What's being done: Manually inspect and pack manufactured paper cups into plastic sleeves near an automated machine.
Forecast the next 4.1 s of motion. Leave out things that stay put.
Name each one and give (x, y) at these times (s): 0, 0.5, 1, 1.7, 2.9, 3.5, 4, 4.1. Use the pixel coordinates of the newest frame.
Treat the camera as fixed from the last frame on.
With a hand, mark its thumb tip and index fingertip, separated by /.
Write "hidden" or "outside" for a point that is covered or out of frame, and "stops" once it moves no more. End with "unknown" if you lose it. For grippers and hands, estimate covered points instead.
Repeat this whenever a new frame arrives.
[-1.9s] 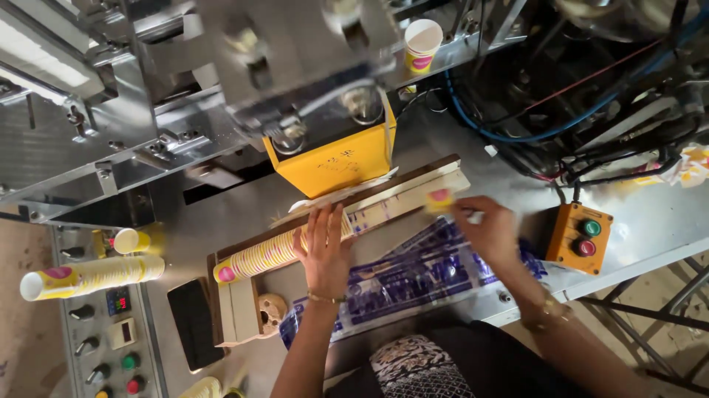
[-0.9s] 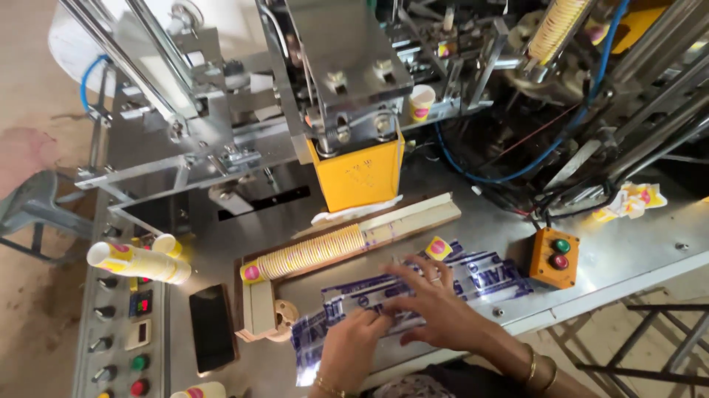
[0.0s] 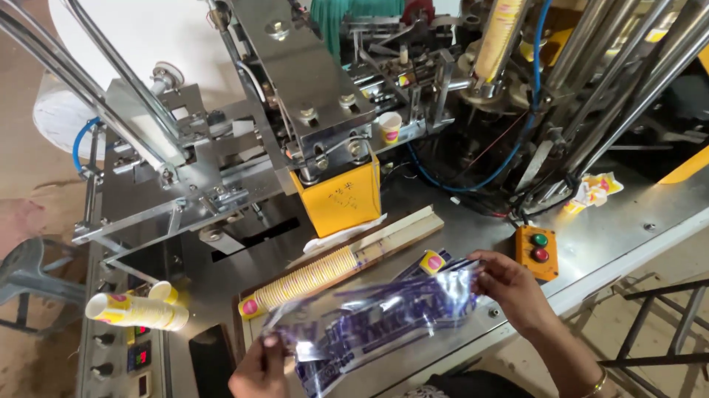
clear plastic sleeve with blue print: (377, 313) (392, 333) (403, 365) (400, 371) outside (325, 374) (351, 380) (393, 361)
left hand: (277, 338)/(277, 334) (283, 367)/(283, 357) (319, 391)/outside outside outside outside (336, 365)/(326, 363) (379, 343)/(374, 328)
right hand: (479, 274)/(468, 259) (488, 299)/(476, 282) (480, 315)/(470, 300) (488, 313)/(478, 299) (385, 397)/(383, 385) (348, 378)/(350, 373) (372, 377)/(374, 375) (365, 363)/(357, 320)

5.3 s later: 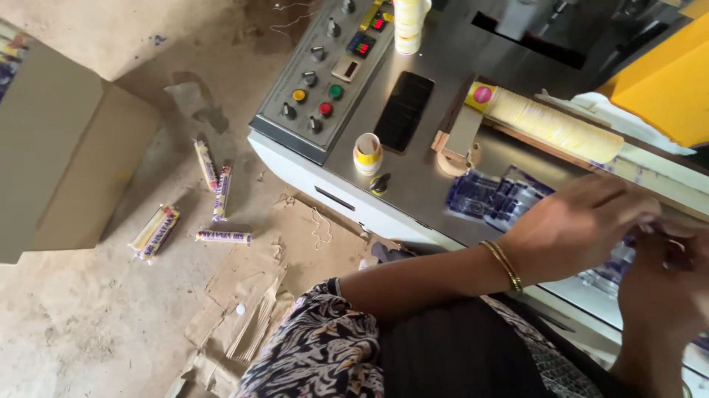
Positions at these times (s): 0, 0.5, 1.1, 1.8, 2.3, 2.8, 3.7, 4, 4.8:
long stack of yellow paper cups: (544, 123) (544, 123) (544, 123) (573, 136) (572, 177) outside outside outside outside
clear plastic sleeve with blue print: (648, 234) (628, 265) (657, 288) (614, 223) outside outside (704, 311) (582, 378) outside
left hand: (636, 224)/(644, 214) (636, 171)/(631, 168) (493, 139)/(509, 118) (472, 111)/(483, 97) (565, 136)/(574, 123) outside (443, 55)/(447, 48) (406, 142)/(406, 139) outside
right hand: (650, 239)/(651, 239) (661, 264)/(664, 269) (682, 268)/(680, 250) (614, 189)/(614, 200) outside outside outside outside outside

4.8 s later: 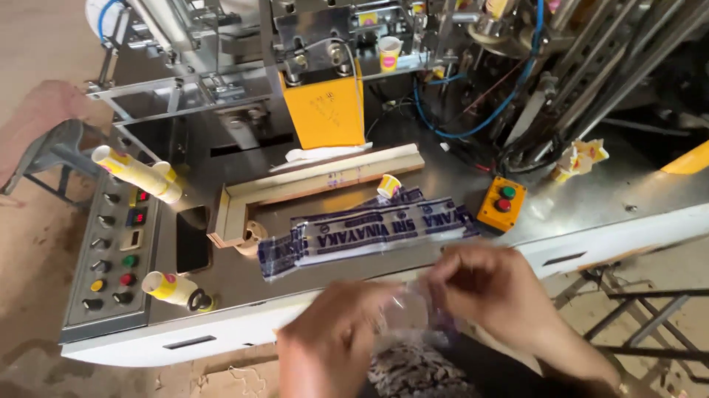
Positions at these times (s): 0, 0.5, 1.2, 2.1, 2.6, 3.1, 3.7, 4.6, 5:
yellow paper cup: (389, 186) (389, 186) (389, 186) (389, 186) (389, 186) (389, 186) (389, 186) (389, 186) (374, 196)
long stack of yellow paper cups: (403, 315) (368, 298) hidden hidden hidden hidden (377, 378) hidden hidden
clear plastic sleeve with blue print: (415, 310) (394, 296) (358, 308) (369, 298) (394, 308) (411, 329) (382, 355) hidden hidden
left hand: (375, 298)/(391, 282) (357, 314)/(371, 281) (344, 301)/(353, 301) (369, 297)/(362, 294) unknown
right hand: (439, 297)/(434, 285) (412, 286)/(409, 278) (383, 332)/(383, 323) (386, 303)/(389, 302) (402, 309)/(405, 303) (420, 338)/(431, 326) (418, 348)/(425, 340) (348, 265)/(349, 256) (384, 192)/(388, 185)

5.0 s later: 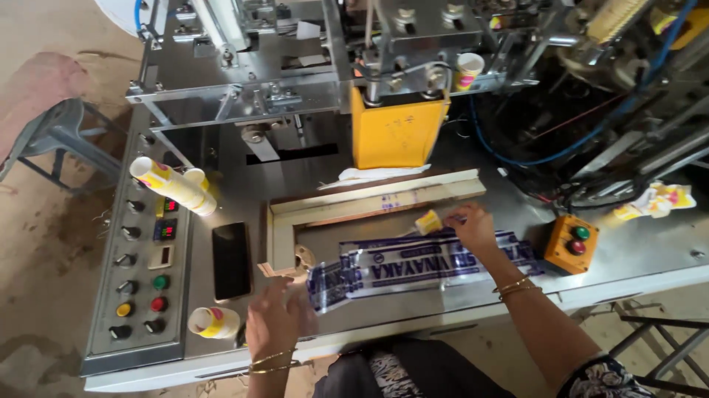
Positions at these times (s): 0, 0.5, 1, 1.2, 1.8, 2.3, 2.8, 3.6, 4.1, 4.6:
yellow paper cup: (429, 222) (380, 223) (302, 206) (292, 212) (282, 204) stops
left hand: (294, 297)/(288, 281) (284, 260)/(264, 238) (275, 251)/(267, 230) (273, 249)/(266, 229) (283, 253)/(260, 232) (291, 260)/(273, 238) unknown
right hand: (445, 221)/(450, 214) (380, 231)/(386, 226) (318, 217)/(307, 205) (299, 220)/(298, 214) (305, 285)/(308, 229) (313, 268)/(315, 225) (610, 115)/(623, 92) outside unknown

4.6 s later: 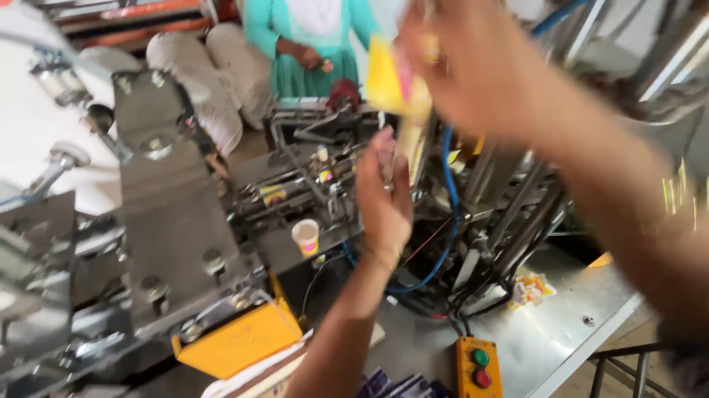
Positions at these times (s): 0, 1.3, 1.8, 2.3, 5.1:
yellow paper cup with pink logo: (306, 237) (306, 237) (306, 237) (324, 240) hidden
long stack of yellow paper cups: (413, 138) (413, 138) (413, 138) (413, 138) (419, 52)
left hand: (405, 166)/(384, 141) outside outside outside (428, 111)/(388, 58)

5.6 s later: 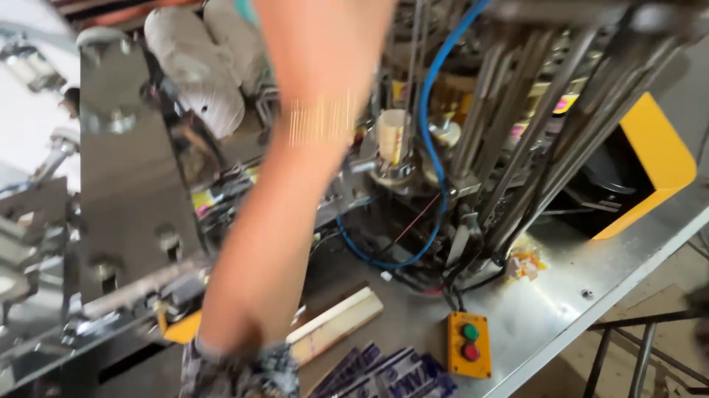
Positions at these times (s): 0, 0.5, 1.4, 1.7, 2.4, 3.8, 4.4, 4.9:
long stack of yellow paper cups: (346, 223) (294, 385) (231, 386) (225, 389) outside outside outside (220, 396)
short stack of yellow paper cups: hidden hidden hidden hidden (320, 383) (313, 388) (304, 349) (284, 357)
right hand: (602, 109)/(597, 78) (352, 376)/(348, 355) (289, 359)/(297, 351) (293, 356)/(300, 351) (328, 390)/(322, 391) (331, 387)/(325, 392) (310, 356)/(316, 348) (295, 358)/(296, 353)

